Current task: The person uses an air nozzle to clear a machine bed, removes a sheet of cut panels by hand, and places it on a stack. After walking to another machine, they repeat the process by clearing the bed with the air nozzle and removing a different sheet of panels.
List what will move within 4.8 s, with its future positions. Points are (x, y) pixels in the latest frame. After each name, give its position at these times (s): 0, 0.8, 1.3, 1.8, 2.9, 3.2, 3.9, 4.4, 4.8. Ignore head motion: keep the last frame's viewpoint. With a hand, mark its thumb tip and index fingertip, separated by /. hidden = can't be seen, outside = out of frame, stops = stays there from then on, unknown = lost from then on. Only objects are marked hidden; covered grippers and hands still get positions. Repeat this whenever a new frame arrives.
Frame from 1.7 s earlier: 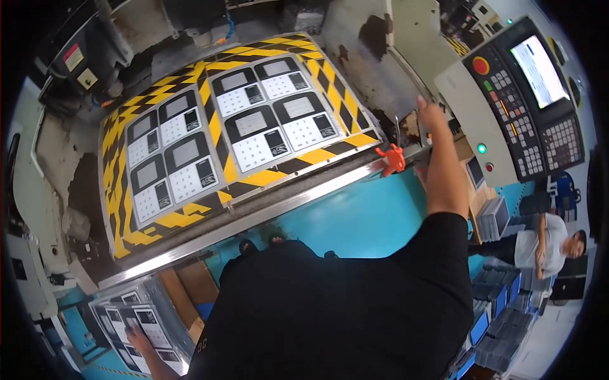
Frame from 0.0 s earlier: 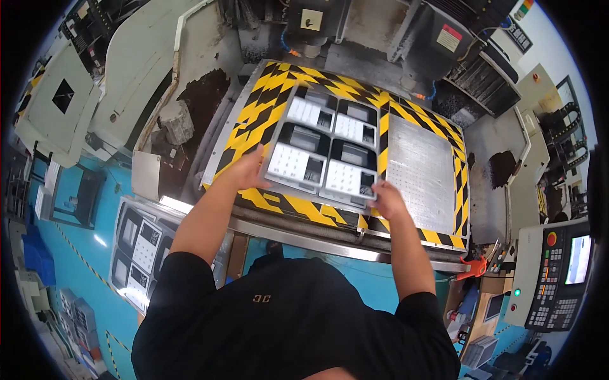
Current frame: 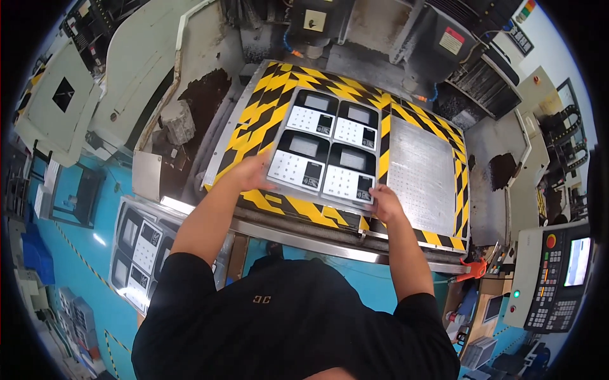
orange air blow gun: (474, 271) (474, 271) (453, 221) (425, 171) (355, 333) (364, 333) (433, 118) (364, 97) (395, 117)
sheet of four keypad panels: (326, 149) (275, 166) (113, 324) (184, 335) (201, 339) stops
left hand: (267, 150)/(276, 159) (176, 215)/(173, 191) outside (214, 378)/(211, 378) (189, 363)/(184, 357) (178, 297)/(176, 286) (197, 219)/(184, 203) stops
right hand: (373, 188)/(375, 186) (399, 248)/(387, 241) (457, 236)/(465, 226) (418, 183)/(422, 172) (343, 367)/(344, 350) (363, 361)/(363, 351) (426, 126)/(427, 134) (358, 107)/(359, 114) (389, 128)/(393, 134)

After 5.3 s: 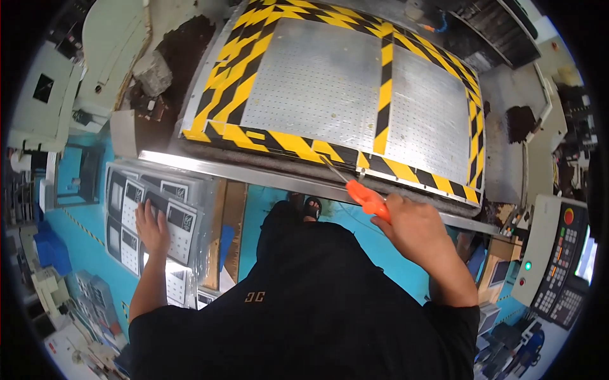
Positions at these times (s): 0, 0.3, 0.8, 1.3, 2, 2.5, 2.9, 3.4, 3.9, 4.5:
orange air blow gun: (367, 199) (422, 219) (469, 218) (444, 179) (425, 105) (414, 80) (467, 151) (397, 216) (470, 218) (388, 122)
right hand: (376, 222)/(393, 211) (423, 239)/(441, 236) (467, 235)/(478, 236) (425, 193)/(429, 188) (403, 111)/(407, 121) (405, 86)/(412, 95) (460, 160)/(467, 167) (402, 236)/(415, 232) (462, 229)/(468, 234) (401, 130)/(408, 132)

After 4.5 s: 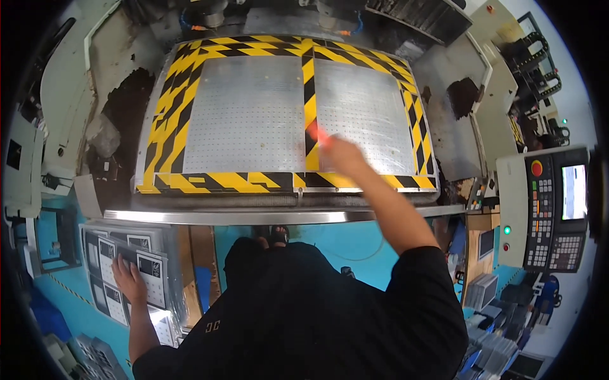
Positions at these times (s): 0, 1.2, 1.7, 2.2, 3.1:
orange air blow gun: (320, 136) (373, 216) (330, 180) (395, 106) (415, 133)
right hand: (333, 140)/(342, 139) (375, 234)/(390, 228) (361, 184)/(370, 181) (385, 116)/(392, 122) (412, 142)/(412, 139)

